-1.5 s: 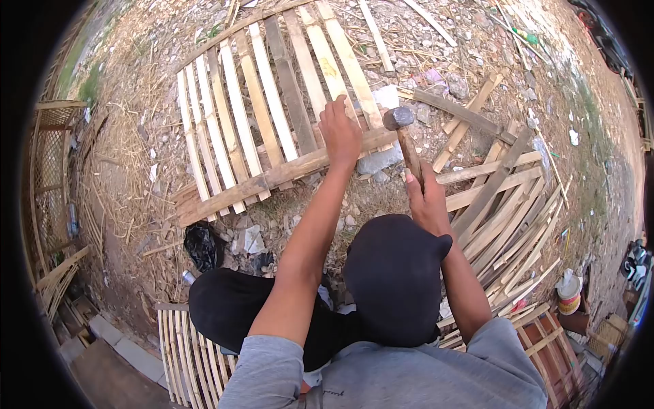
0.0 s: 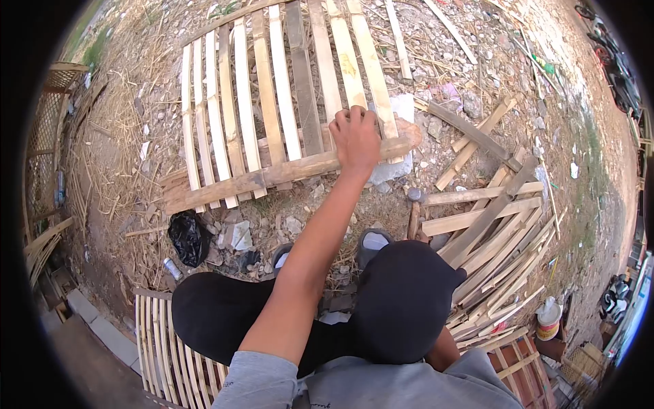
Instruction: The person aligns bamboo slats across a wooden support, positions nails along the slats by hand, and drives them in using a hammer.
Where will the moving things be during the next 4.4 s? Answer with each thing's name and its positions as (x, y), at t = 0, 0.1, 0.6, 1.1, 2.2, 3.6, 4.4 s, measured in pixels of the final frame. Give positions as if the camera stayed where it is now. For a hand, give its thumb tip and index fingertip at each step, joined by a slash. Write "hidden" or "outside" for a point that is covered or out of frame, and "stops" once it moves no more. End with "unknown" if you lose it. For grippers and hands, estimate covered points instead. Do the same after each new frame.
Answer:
hammer with wooden handle: (414, 210) (413, 213) (361, 230) (361, 231) (361, 231) hidden hidden
small metal nail: hidden hidden hidden (401, 188) (400, 140) (400, 144) (397, 148)
left hand: (369, 130)/(372, 121) (370, 130)/(371, 121) (370, 131)/(372, 123) (372, 129)/(377, 119) (378, 130)/(385, 124) (397, 150)/(401, 134) (397, 151)/(394, 147)
right hand: (404, 240)/(419, 233) (403, 242)/(417, 233) (379, 238)/(379, 228) (394, 202)/(397, 199) (401, 144)/(401, 137) (403, 151)/(404, 140) (376, 218)/(384, 200)

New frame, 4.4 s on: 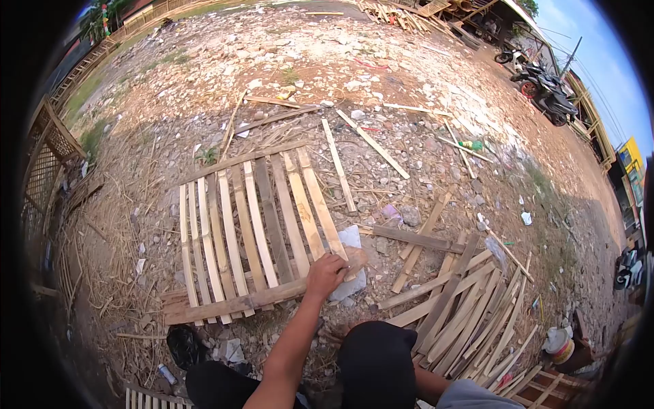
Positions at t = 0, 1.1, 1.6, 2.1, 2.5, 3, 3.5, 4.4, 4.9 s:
hammer with wooden handle: hidden (376, 278) (376, 265) (378, 265) (377, 260) (370, 268) (369, 265) (360, 266) (370, 264)
left hand: (347, 270)/(344, 268) (347, 269)/(343, 268) (346, 269)/(341, 268) (346, 269)/(341, 268) (345, 269)/(342, 267) (347, 270)/(342, 267) (347, 268)/(339, 249) (346, 268)/(336, 246) (350, 275)/(340, 259)
right hand: (345, 324)/(348, 309) (377, 303)/(383, 301) (376, 289)/(378, 291) stops

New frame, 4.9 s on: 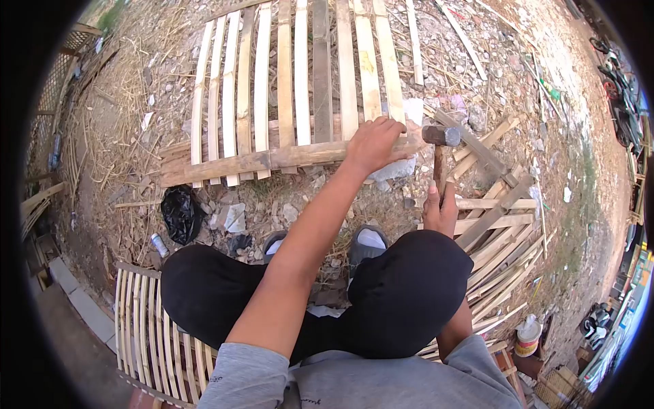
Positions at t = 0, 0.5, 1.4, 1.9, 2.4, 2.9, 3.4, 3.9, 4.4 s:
hammer with wooden handle: (440, 153) (427, 152) (421, 154) (422, 158) (432, 156) (499, 147) (438, 153) (491, 155) (434, 156)
left hand: (404, 157)/(399, 133) (402, 155)/(397, 132) (374, 135)/(371, 120) (348, 132)/(342, 110) stops
right hand: (431, 185)/(433, 190) (420, 183)/(426, 184) (413, 184)/(423, 180) (414, 187)/(425, 184) (425, 187)/(429, 189) (470, 185)/(461, 178) (433, 185)/(438, 188) (463, 188)/(460, 176) (429, 186)/(435, 189)

